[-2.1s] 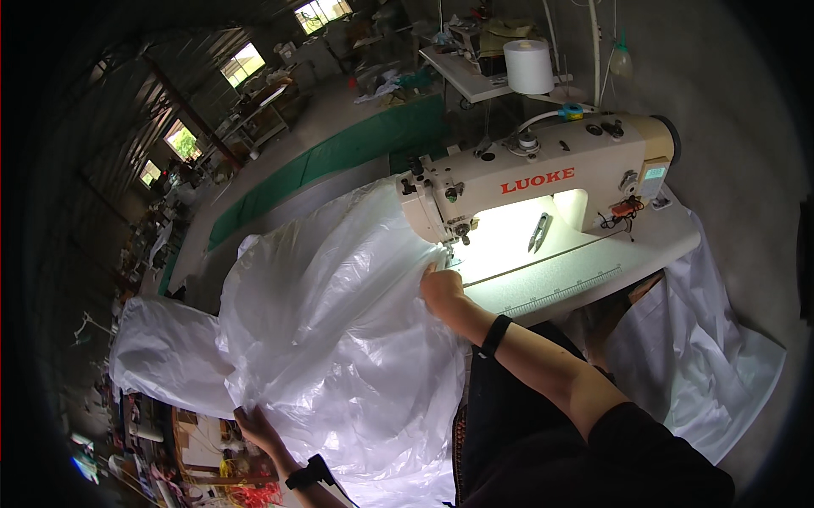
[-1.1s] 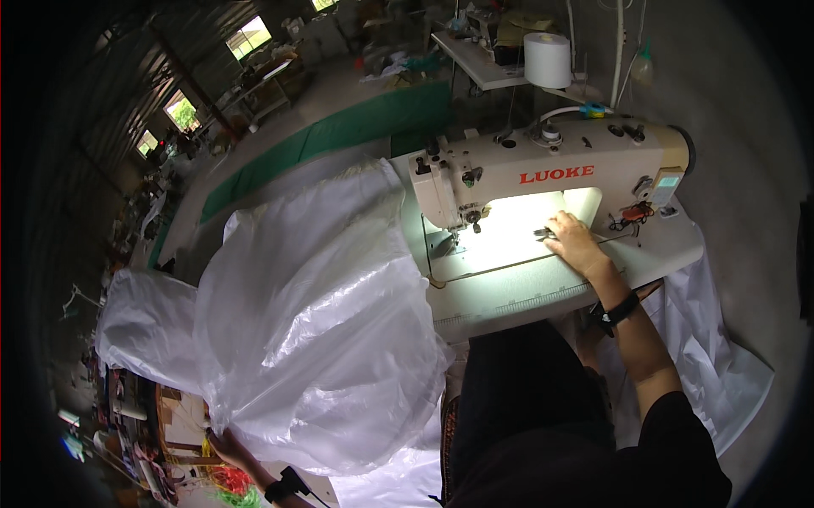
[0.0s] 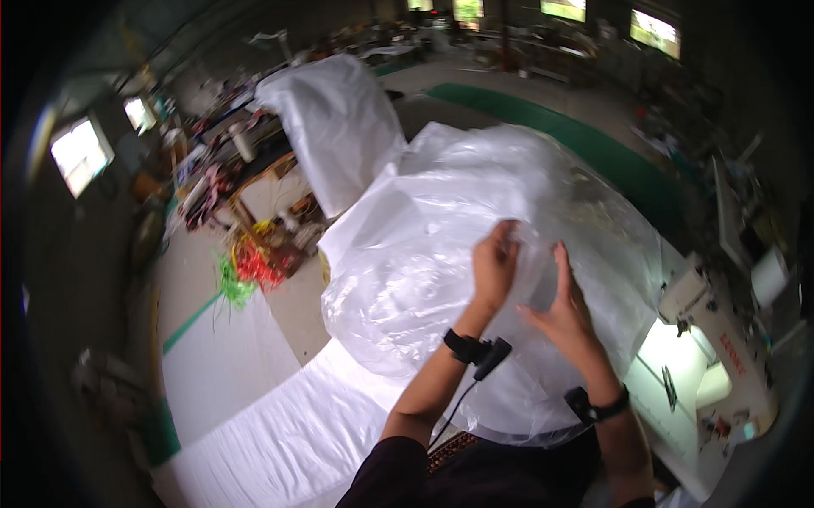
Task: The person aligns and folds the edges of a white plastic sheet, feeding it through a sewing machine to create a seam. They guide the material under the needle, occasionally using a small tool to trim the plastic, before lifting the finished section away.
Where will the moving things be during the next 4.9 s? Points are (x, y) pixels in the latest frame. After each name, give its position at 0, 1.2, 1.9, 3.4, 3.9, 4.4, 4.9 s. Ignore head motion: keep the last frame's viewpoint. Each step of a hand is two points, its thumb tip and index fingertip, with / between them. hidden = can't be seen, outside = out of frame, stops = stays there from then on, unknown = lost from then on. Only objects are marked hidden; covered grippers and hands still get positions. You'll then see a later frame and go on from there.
large white plastic sheet with clear liner: (477, 267) (370, 285) (470, 267) (428, 309) (428, 341) (426, 326) (445, 312)
left hand: (509, 244)/(508, 223) (251, 280)/(251, 263) (361, 278)/(364, 269) (334, 166)/(343, 166) (420, 460)/(440, 430) (399, 387)/(378, 357) (449, 400)/(458, 352)
right hand: (529, 307)/(558, 254) (451, 416)/(440, 406) (589, 417)/(584, 407) (554, 275)/(550, 259) (520, 440)/(516, 427) (582, 302)/(574, 286) (594, 236)/(593, 232)

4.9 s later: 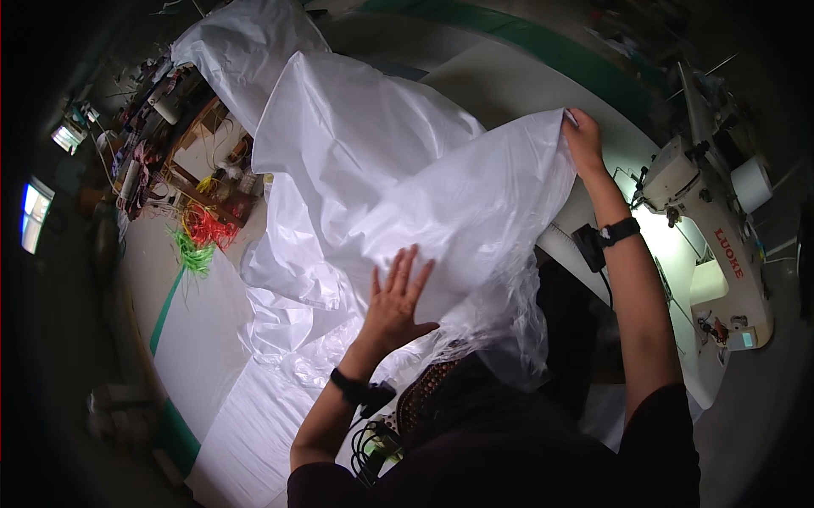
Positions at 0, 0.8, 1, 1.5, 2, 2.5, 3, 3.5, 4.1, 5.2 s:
large white plastic sheet with clear liner: (401, 216) (379, 200) (437, 181) (472, 158) (461, 127) (451, 96) (463, 109) (471, 124) (474, 121) (381, 21)
left hand: (425, 314)/(423, 258) (447, 135)/(461, 141) (398, 132)/(429, 108) (374, 210)/(353, 166) (422, 165)/(418, 126) (420, 154)/(403, 124) (364, 160)/(367, 146) (481, 246)/(489, 229) (514, 252)/(493, 220) (296, 290)/(308, 275)
right hand: (558, 116)/(556, 112) (506, 215)/(488, 207) outside unknown

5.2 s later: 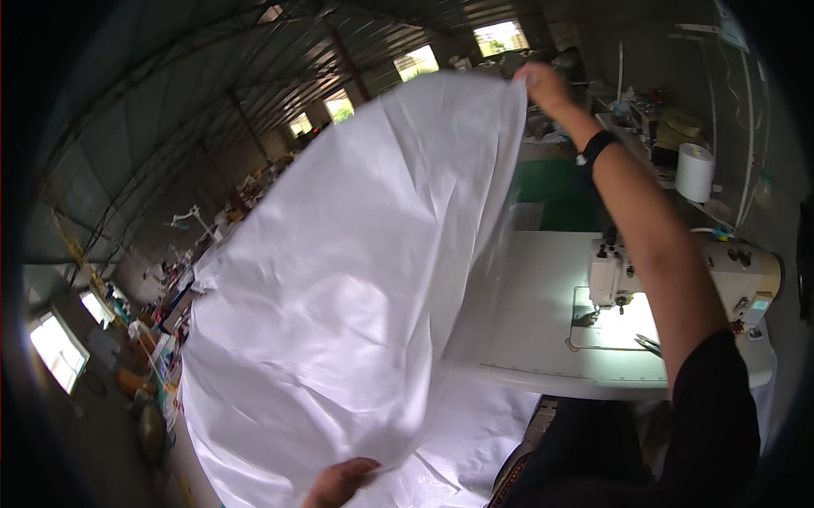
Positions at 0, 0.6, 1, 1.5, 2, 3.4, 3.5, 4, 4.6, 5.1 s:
large white plastic sheet with clear liner: (350, 305) (449, 382) (462, 404) (468, 391) (500, 383) hidden hidden hidden (340, 375) (359, 375)
white woven plastic sheet: hidden (718, 444) (718, 444) (718, 444) (718, 444) hidden hidden hidden (627, 275) (497, 404)
left hand: (356, 475)/(363, 464) (542, 502)/(559, 490) (504, 335)/(499, 309) (512, 321)/(509, 296) (502, 300)/(494, 285) (569, 299)/(566, 279) (588, 296)/(585, 275) (618, 285)/(617, 267) (366, 330)/(367, 316) (444, 306)/(443, 289)
right hand: (526, 83)/(515, 80) (554, 405)/(555, 412) (561, 442)/(562, 438) (542, 431)/(547, 429) (700, 465)/(714, 450) unknown

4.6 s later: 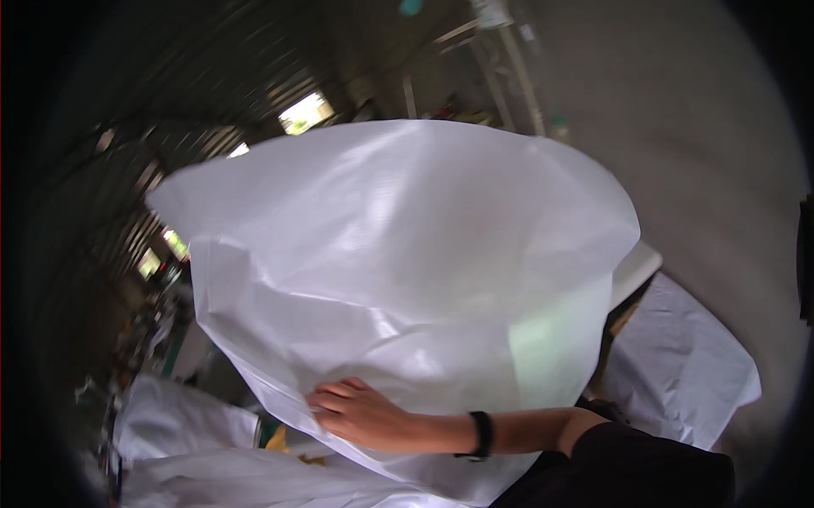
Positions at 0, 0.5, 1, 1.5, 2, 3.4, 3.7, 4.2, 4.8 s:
large white plastic sheet with clear liner: (267, 483) (282, 476) (354, 475) (367, 467) (399, 441) (425, 453) (425, 450) (428, 443) (432, 439)
white woven plastic sheet: (413, 286) (398, 441) (421, 387) (421, 387) (421, 387) (346, 395) stops
left hand: (263, 435)/(259, 423) (311, 386)/(304, 373) (372, 362)/(356, 350) (307, 362)/(300, 358) (387, 340)/(384, 343) (453, 346)/(447, 341) (455, 344)/(449, 339) (457, 346)/(461, 341) (455, 351)/(457, 345)
right hand: (330, 429)/(324, 421) (396, 409)/(383, 387) (452, 426)/(449, 411) (431, 467)/(429, 452) (487, 425)/(490, 435) (505, 407)/(510, 411) (500, 402)/(504, 409) (498, 402)/(486, 381) (485, 384)/(490, 385)

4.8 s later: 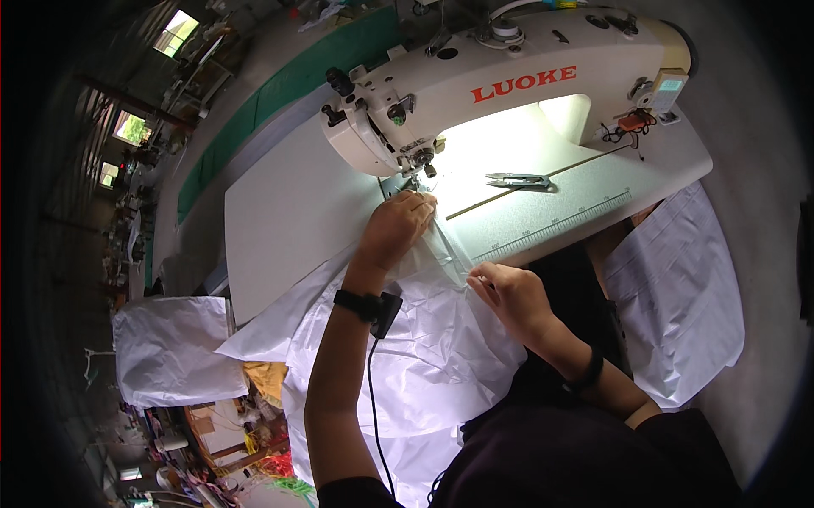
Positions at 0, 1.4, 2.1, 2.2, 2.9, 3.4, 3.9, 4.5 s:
large white plastic sheet with clear liner: (401, 356) (374, 358) (375, 356) (375, 355) (374, 363) (386, 359) (380, 361) (376, 368)
left hand: (430, 215)/(432, 208) (440, 225)/(427, 200) (428, 216)/(427, 196) (428, 217)/(428, 196) (419, 224)/(423, 205) (487, 376)/(462, 364) (456, 430)/(450, 423) (396, 437)/(399, 434)
right hand: (473, 280)/(479, 279) (459, 251)/(451, 228) (446, 153)/(448, 164) (447, 153)/(449, 165) (445, 233)/(446, 229) (497, 332)/(499, 319) (492, 394)/(488, 394) (503, 425)/(502, 405)

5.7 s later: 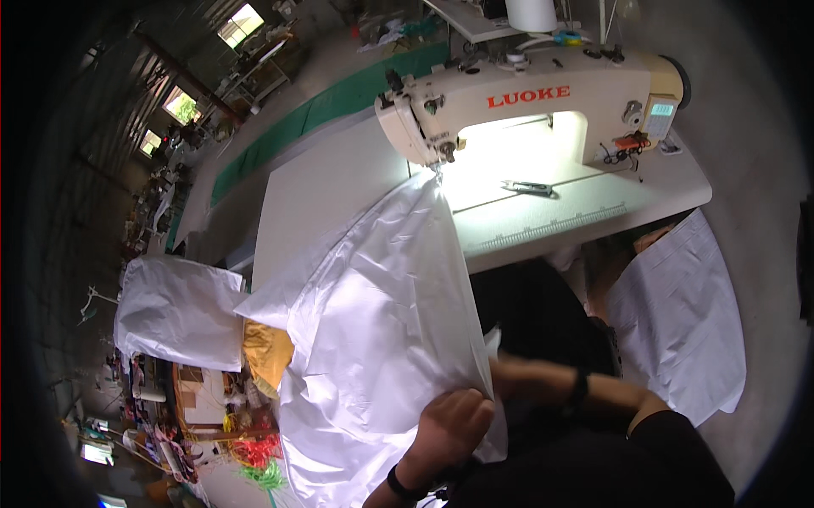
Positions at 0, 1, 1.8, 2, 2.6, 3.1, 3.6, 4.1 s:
large white plastic sheet with clear liner: (375, 337) (366, 282) (375, 312) (380, 320) (378, 325) (378, 324) (386, 337) (377, 315)
white woven plastic sheet: (277, 292) (278, 288) (516, 341) (518, 325) (530, 324) (530, 324) (501, 394) (505, 412)
left hand: (475, 419)/(479, 417) (452, 283)/(459, 278) (418, 386)/(407, 374) (399, 392)/(396, 380) (438, 418)/(438, 407) (467, 406)/(467, 407) (476, 409)/(476, 399) (481, 397)/(487, 389)
right hand: (460, 357)/(446, 333) (452, 225)/(455, 214) (543, 352)/(548, 329) (555, 332)/(562, 315) (488, 418)/(494, 414) (563, 346)/(578, 324) (486, 445)/(509, 435) (447, 347)/(435, 324)

